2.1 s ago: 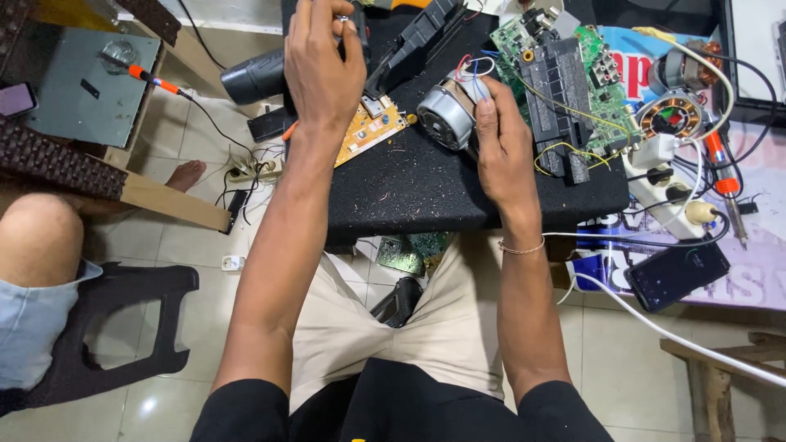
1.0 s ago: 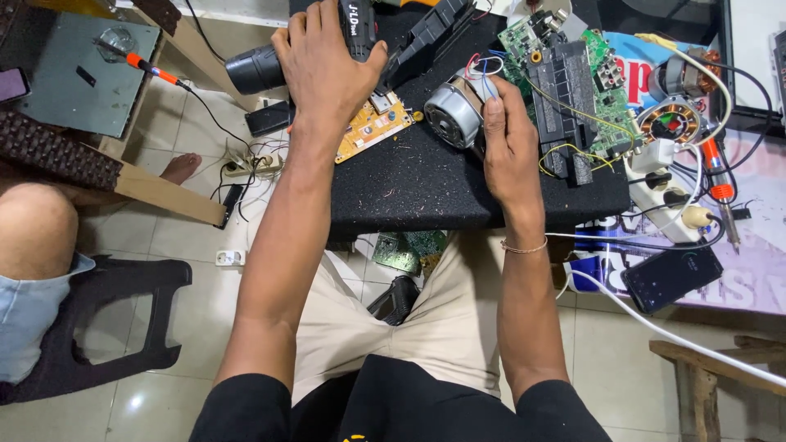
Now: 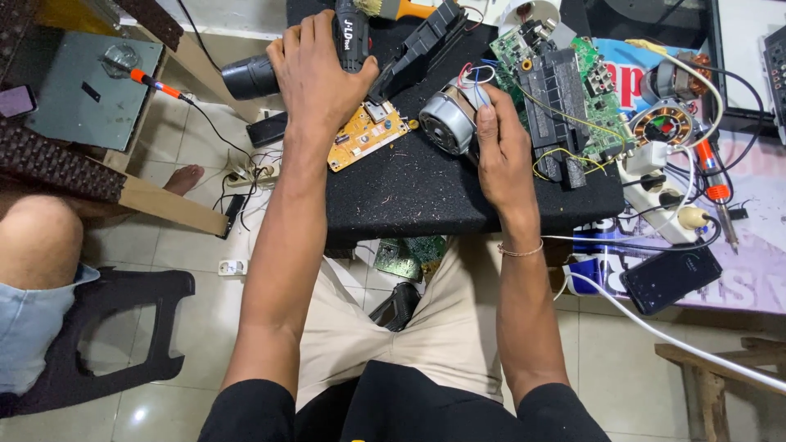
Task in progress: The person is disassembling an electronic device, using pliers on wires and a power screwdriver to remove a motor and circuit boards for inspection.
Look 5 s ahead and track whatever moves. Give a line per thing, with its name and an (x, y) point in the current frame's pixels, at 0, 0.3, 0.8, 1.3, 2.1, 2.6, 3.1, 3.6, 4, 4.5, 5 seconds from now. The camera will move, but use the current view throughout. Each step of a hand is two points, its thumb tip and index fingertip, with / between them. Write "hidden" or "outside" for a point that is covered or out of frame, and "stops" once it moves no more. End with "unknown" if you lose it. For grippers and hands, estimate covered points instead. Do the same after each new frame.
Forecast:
black cordless drill: (348, 39) (347, 39) (347, 36) (346, 33) (342, 38) (343, 38) (353, 36) (327, 26) (285, 115) (260, 302) (304, 332)
round silver motor: (451, 118) (452, 118) (454, 115) (453, 114) (449, 119) (452, 119) (458, 116) (465, 113) (464, 116) (462, 119) (461, 136)
left hand: (370, 60)/(328, 16) (373, 59)/(328, 14) (378, 60)/(328, 12) (379, 61)/(328, 12) (309, 80)/(318, 24) (307, 78)/(313, 33) (312, 34)/(315, 5) outside (241, 82)/(248, 74) (286, 291)/(274, 277) (352, 352)/(344, 304)
right hand: (486, 109)/(473, 90) (487, 108)/(474, 88) (486, 107)/(475, 88) (487, 108)/(475, 89) (485, 108)/(474, 86) (486, 107)/(471, 89) (494, 108)/(477, 87) (498, 105)/(483, 86) (498, 105)/(479, 85) (442, 140)/(480, 81) (459, 149)/(466, 98)

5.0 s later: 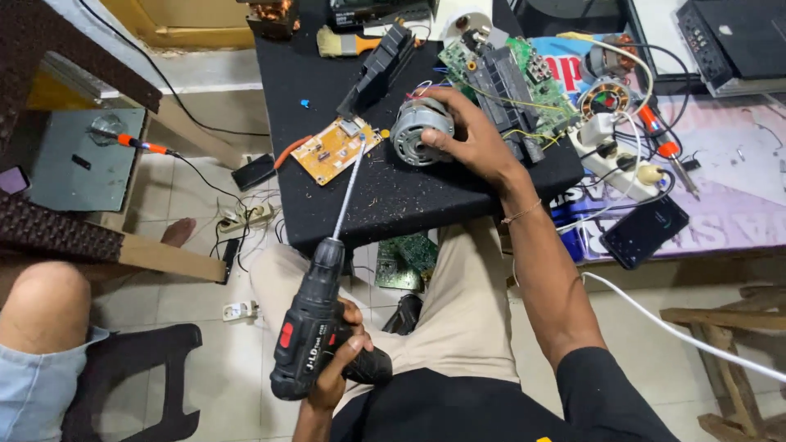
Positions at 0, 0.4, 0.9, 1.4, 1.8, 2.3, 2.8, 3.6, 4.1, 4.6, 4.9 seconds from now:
black cordless drill: (312, 331) (335, 319) (354, 312) (356, 312) (359, 314) (360, 313) (360, 315) (367, 312) (369, 313) stops
left hand: (360, 342)/(345, 300) (373, 333)/(367, 299) (389, 321)/(384, 297) (393, 319)/(390, 300) (393, 319)/(394, 298) (393, 317)/(394, 298) (393, 317)/(393, 297) (392, 306)/(392, 298) (395, 305)/(396, 301) stops
right hand: (423, 142)/(421, 99) (426, 132)/(421, 94) (434, 121)/(425, 89) (429, 125)/(424, 90) (422, 134)/(422, 95) (420, 136)/(422, 96) (418, 138)/(421, 96) stops

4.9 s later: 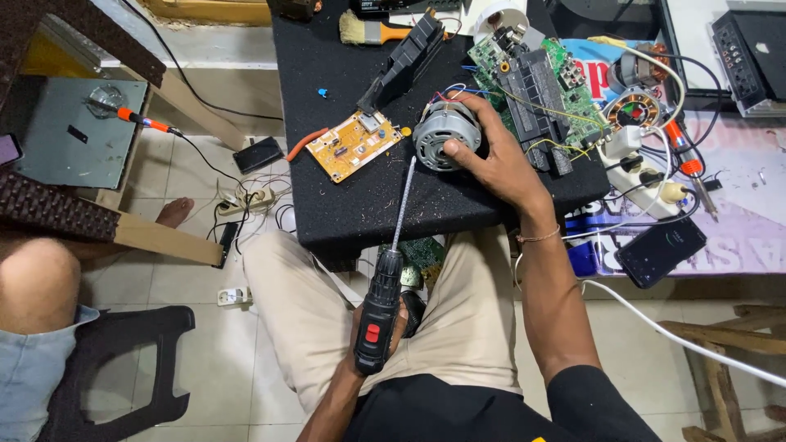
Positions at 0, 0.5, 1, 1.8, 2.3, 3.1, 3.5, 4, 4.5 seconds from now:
black cordless drill: (378, 318) (378, 317) (378, 319) (379, 321) (382, 321) (392, 324) (393, 322) (391, 324) (361, 316)
left hand: (407, 309)/(405, 305) (407, 309)/(405, 304) (407, 307)/(405, 301) (402, 306)/(401, 296) (405, 305)/(404, 296) (408, 312)/(403, 301) (409, 312)/(402, 300) (411, 314)/(404, 303) (391, 318)/(384, 297)

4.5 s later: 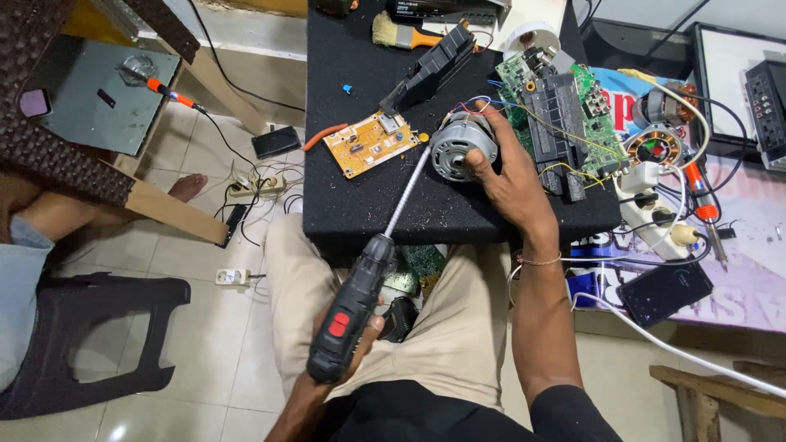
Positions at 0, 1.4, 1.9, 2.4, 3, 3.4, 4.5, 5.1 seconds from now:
black cordless drill: (350, 313) (400, 156) (415, 153) (424, 163) (435, 174) (429, 167) stops
round silver motor: (463, 146) (481, 142) (483, 141) (482, 141) (482, 139) stops
orange-handled pliers: (324, 133) (324, 133) (324, 133) (324, 133) (324, 133) (324, 133) (324, 133) (341, 170)
left hand: (380, 319)/(376, 296) (436, 173)/(434, 169) (445, 157)/(453, 152) (454, 176)/(463, 180) (490, 234)/(465, 214) (478, 223)/(451, 216) (374, 147)/(328, 110) (374, 169)/(343, 125)
right hand: (468, 152)/(478, 104) (479, 146)/(504, 104) (478, 143)/(502, 102) (481, 141)/(502, 101) (480, 140)/(502, 103) (474, 142)/(506, 102) stops

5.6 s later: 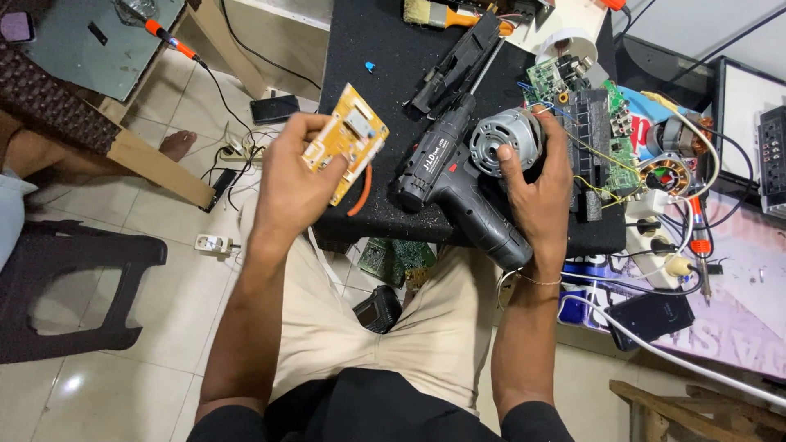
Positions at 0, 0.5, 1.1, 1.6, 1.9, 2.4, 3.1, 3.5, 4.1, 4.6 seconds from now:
orange circuit board: (346, 142) (324, 86) (345, 119) (355, 135) (352, 136) (358, 141) (383, 135) (373, 94) (402, 52) (402, 52)
orange-handled pliers: (365, 190) (331, 146) (321, 128) (322, 125) (312, 129) (323, 129) (341, 129) (323, 93) (371, 16) (378, 25)
left hand: (345, 162)/(333, 126) (319, 103)/(307, 70) (335, 125)/(324, 104) (345, 135)/(344, 114) (331, 130)/(339, 113) (333, 133)/(341, 117) (354, 132)/(362, 108) (340, 100)/(350, 74) outside outside/(368, 9)

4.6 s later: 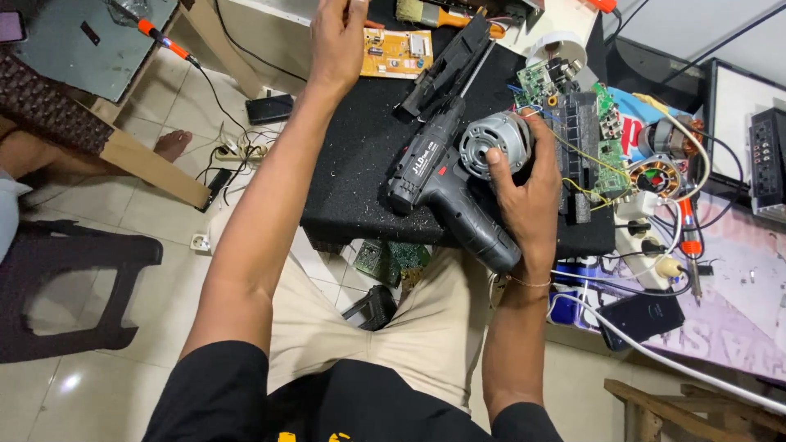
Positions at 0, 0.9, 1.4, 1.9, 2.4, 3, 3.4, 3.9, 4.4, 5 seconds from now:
orange circuit board: (393, 54) (393, 54) (393, 54) (393, 54) (393, 54) (401, 55) (401, 55) (400, 52) (403, 31) (404, 37)
left hand: outside/(363, 8) outside/(370, 0) (361, 0)/(371, 4) (370, 7)/(373, 14) (374, 9)/(376, 15) (406, 75)/(396, 27) (408, 85)/(398, 22) (410, 80)/(398, 17) (399, 54)/(390, 14) (393, 44)/(391, 13)

